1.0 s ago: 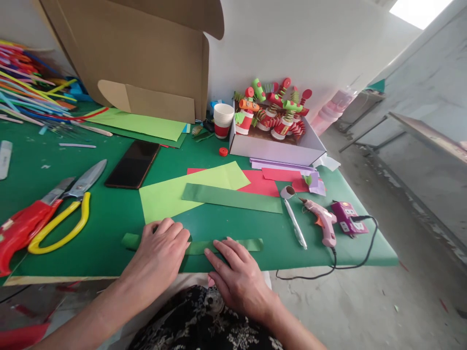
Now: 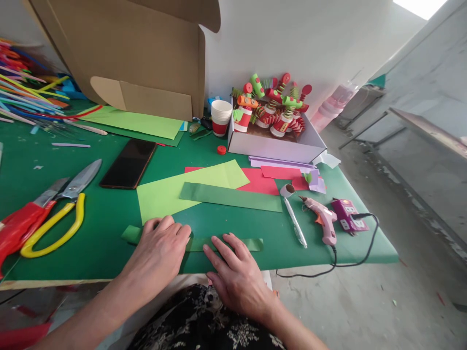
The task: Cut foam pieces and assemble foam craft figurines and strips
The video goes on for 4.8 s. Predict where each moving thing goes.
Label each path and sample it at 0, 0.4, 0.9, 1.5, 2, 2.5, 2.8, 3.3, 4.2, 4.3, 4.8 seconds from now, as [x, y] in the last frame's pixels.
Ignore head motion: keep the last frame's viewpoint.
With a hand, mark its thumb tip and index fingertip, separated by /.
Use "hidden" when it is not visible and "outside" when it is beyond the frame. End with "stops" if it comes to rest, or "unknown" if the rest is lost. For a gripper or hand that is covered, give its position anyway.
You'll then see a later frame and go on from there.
dark green paper strip: [194, 244] [194, 245] [192, 244] [188, 244] [204, 246] [201, 245] [196, 249] [190, 247] [186, 242] stops
left hand: [179, 236]/[183, 248] [180, 238]/[184, 248] [184, 260]/[207, 248] [183, 269]/[205, 252] [185, 266]/[205, 250] [196, 263]/[212, 247] [171, 271]/[189, 250] [149, 253]/[147, 247] [141, 241]/[133, 249] [139, 242]/[134, 250] [129, 249]/[132, 255]
right hand: [210, 272]/[204, 247] [210, 273]/[203, 249] [209, 273]/[202, 248] [212, 276]/[208, 248] [247, 269]/[242, 244] [178, 301]/[191, 237] [177, 296]/[191, 236] [175, 292]/[185, 242] [178, 288]/[181, 245] [178, 289]/[180, 246] [183, 292]/[179, 248]

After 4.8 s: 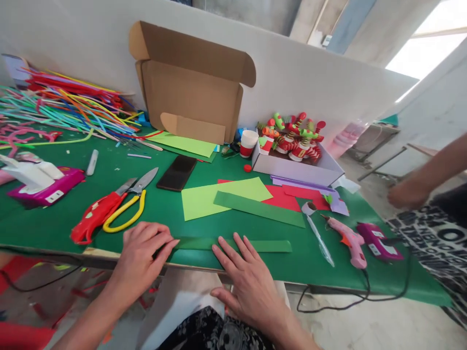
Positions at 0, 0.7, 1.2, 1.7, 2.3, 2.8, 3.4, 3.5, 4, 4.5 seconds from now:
left hand: [174, 239]/[172, 246] [173, 233]/[167, 245] [173, 233]/[168, 244] [177, 234]/[168, 243] [176, 232]/[168, 246] [175, 235]/[173, 233] [218, 276]/[218, 245] [215, 275]/[217, 244] [171, 265]/[175, 230] [184, 275]/[194, 242]

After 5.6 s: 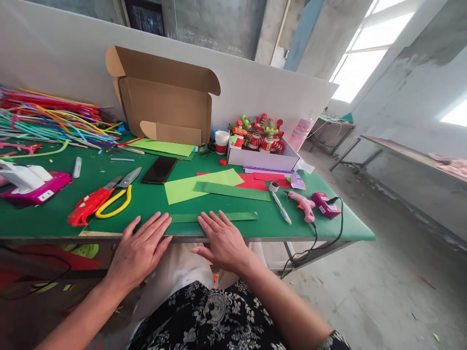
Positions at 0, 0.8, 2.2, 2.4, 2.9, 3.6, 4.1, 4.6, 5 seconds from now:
dark green paper strip: [202, 217] [209, 216] [212, 219] [215, 220] [221, 219] [213, 217] [214, 219] [211, 218] [205, 217]
left hand: [170, 239]/[175, 219] [211, 244]/[209, 217] [188, 248]/[194, 222] [188, 247]/[195, 221] [188, 245]/[196, 221] [189, 247]/[194, 221] [188, 245]/[194, 221] [210, 239]/[212, 215] [236, 245]/[232, 219]
right hand: [193, 248]/[200, 216] [212, 243]/[213, 214] [190, 249]/[200, 218] [210, 243]/[220, 213] [233, 236]/[239, 212] [192, 246]/[206, 212] [208, 240]/[218, 213] [229, 235]/[239, 211] [231, 235]/[238, 211]

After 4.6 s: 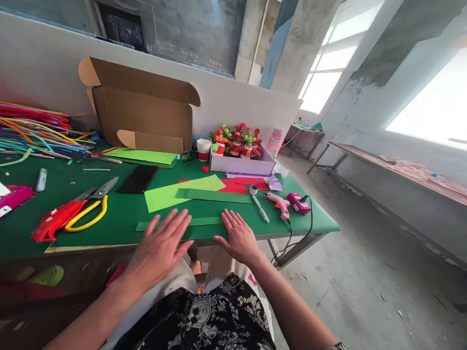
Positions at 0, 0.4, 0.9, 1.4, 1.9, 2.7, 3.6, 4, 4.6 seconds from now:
left hand: [192, 241]/[193, 219] [219, 246]/[214, 221] [159, 249]/[158, 221] [147, 247]/[151, 217] [160, 253]/[162, 223] [143, 250]/[148, 222] [192, 243]/[197, 223] [190, 239]/[193, 223] [153, 243]/[156, 225]
right hand: [212, 237]/[221, 214] [213, 236]/[220, 213] [214, 234]/[220, 213] [181, 249]/[193, 212] [163, 257]/[177, 222] [221, 236]/[227, 216] [181, 244]/[191, 221] [189, 242]/[193, 221] [222, 229]/[216, 220]

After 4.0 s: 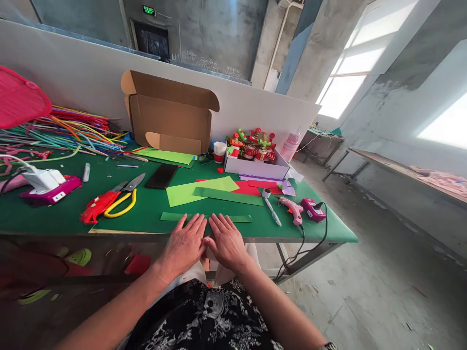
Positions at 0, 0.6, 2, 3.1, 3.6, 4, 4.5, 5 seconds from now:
dark green paper strip: [207, 218] [205, 218] [208, 217] [204, 217] [211, 218] [215, 214] [211, 181] [209, 184]
left hand: [205, 235]/[207, 220] [173, 235]/[175, 219] [208, 231]/[209, 217] [165, 233]/[166, 215] [190, 220]/[194, 221] unknown
right hand: [203, 238]/[208, 218] [235, 229]/[229, 219] [211, 231]/[214, 217] [244, 226]/[243, 217] [249, 212]/[243, 205] [252, 206]/[244, 204] [249, 208]/[243, 203] [248, 208]/[241, 205]

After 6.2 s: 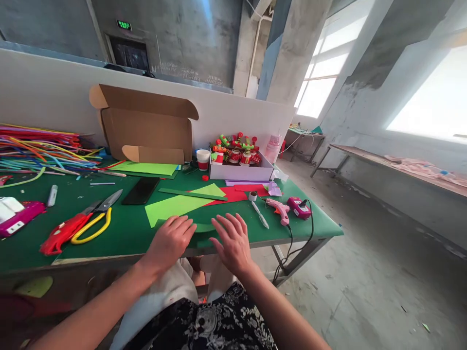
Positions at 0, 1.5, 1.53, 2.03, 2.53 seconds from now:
left hand: [188, 230]/[196, 230] [170, 235]/[159, 246] stops
right hand: [212, 238]/[209, 219] [234, 228]/[240, 239] [234, 228]/[240, 239] [235, 226]/[241, 235] [235, 228]/[243, 236]

